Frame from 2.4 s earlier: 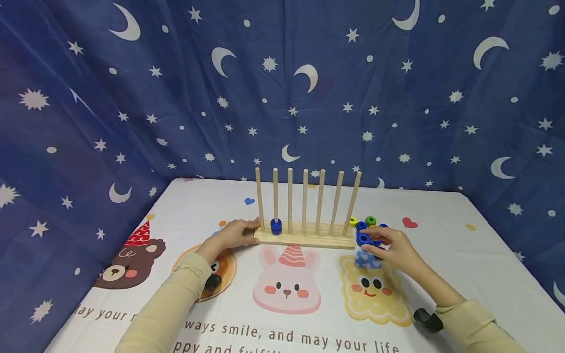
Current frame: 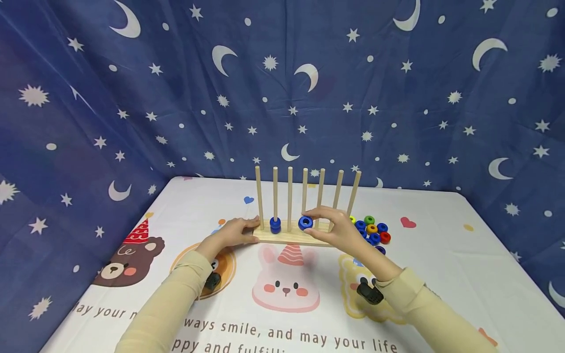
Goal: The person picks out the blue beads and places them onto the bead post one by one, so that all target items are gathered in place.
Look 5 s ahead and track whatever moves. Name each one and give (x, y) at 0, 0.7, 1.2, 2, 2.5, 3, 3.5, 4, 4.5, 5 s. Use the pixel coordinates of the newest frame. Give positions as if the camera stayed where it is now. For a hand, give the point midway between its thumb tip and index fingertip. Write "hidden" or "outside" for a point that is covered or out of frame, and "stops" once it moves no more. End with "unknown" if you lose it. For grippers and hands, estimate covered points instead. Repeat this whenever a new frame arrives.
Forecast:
blue ring bead: (305, 223) (297, 204) (296, 181) (283, 169) (278, 164) (275, 165) (275, 163) (275, 217) stops
right hand: (303, 224) (295, 205) (294, 184) (281, 170) (276, 166) stops

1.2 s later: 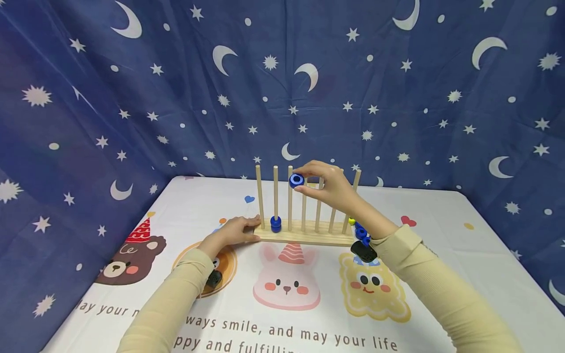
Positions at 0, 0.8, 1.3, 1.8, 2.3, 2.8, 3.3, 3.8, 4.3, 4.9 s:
blue ring bead: (297, 180) (283, 168) (279, 163) (276, 164) (276, 163) (276, 216) stops
right hand: (294, 183) (281, 169) (276, 165) (274, 165) (274, 164) (273, 161) (272, 164) (273, 163) (275, 161) (283, 163)

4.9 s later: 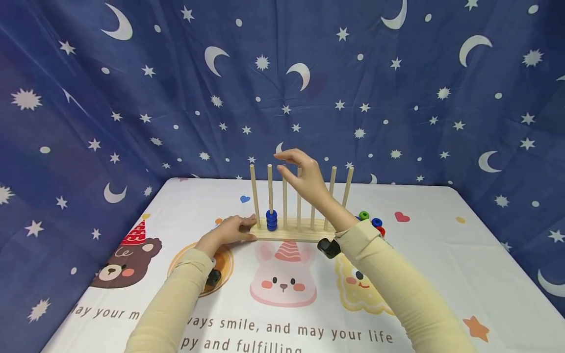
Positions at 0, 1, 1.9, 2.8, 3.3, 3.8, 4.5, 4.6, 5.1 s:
right hand: (276, 162) (315, 169) (372, 172) (374, 197) (374, 212) (377, 219) (376, 225) stops

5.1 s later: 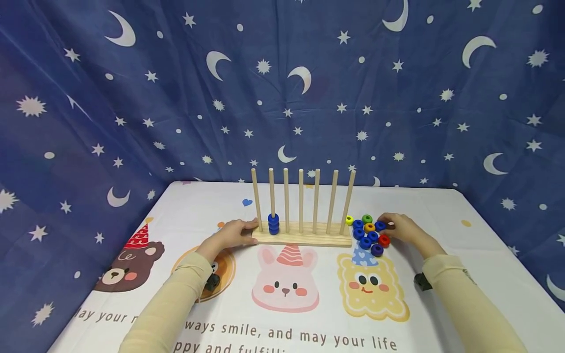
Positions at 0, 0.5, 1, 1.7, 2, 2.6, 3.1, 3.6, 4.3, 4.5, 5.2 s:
blue ring bead: (380, 226) (379, 223) (381, 218) (381, 213) (378, 213) (367, 222) (355, 225) (336, 226) (310, 219) (303, 213) (287, 192)
right hand: (378, 229) (378, 228) (381, 222) (379, 214) (376, 214) (364, 222) (353, 225) (333, 227) (309, 220) (301, 215) (285, 194)

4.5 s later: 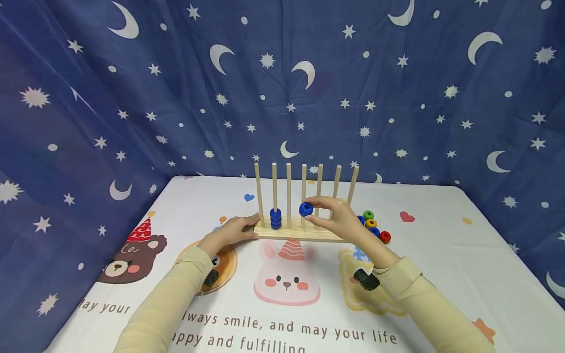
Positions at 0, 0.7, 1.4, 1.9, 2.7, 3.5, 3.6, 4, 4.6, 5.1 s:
blue ring bead: (305, 209) (290, 188) (280, 166) (278, 161) (275, 160) (275, 162) (273, 175) (275, 208) stops
right hand: (304, 210) (288, 189) (277, 167) (277, 162) (272, 161) (271, 164) (271, 164) (271, 166) (272, 167) (275, 165)

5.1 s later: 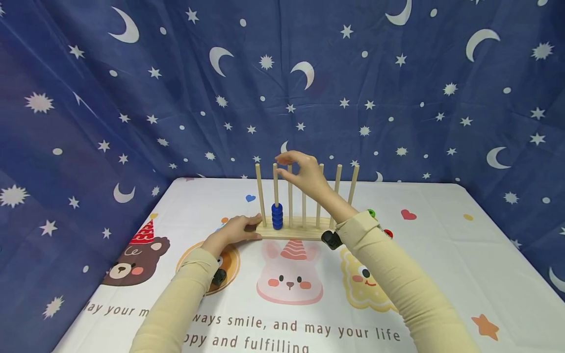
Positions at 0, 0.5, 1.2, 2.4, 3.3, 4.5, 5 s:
right hand: (276, 165) (282, 165) (308, 175) (367, 212) (381, 222) (375, 232) (373, 233)

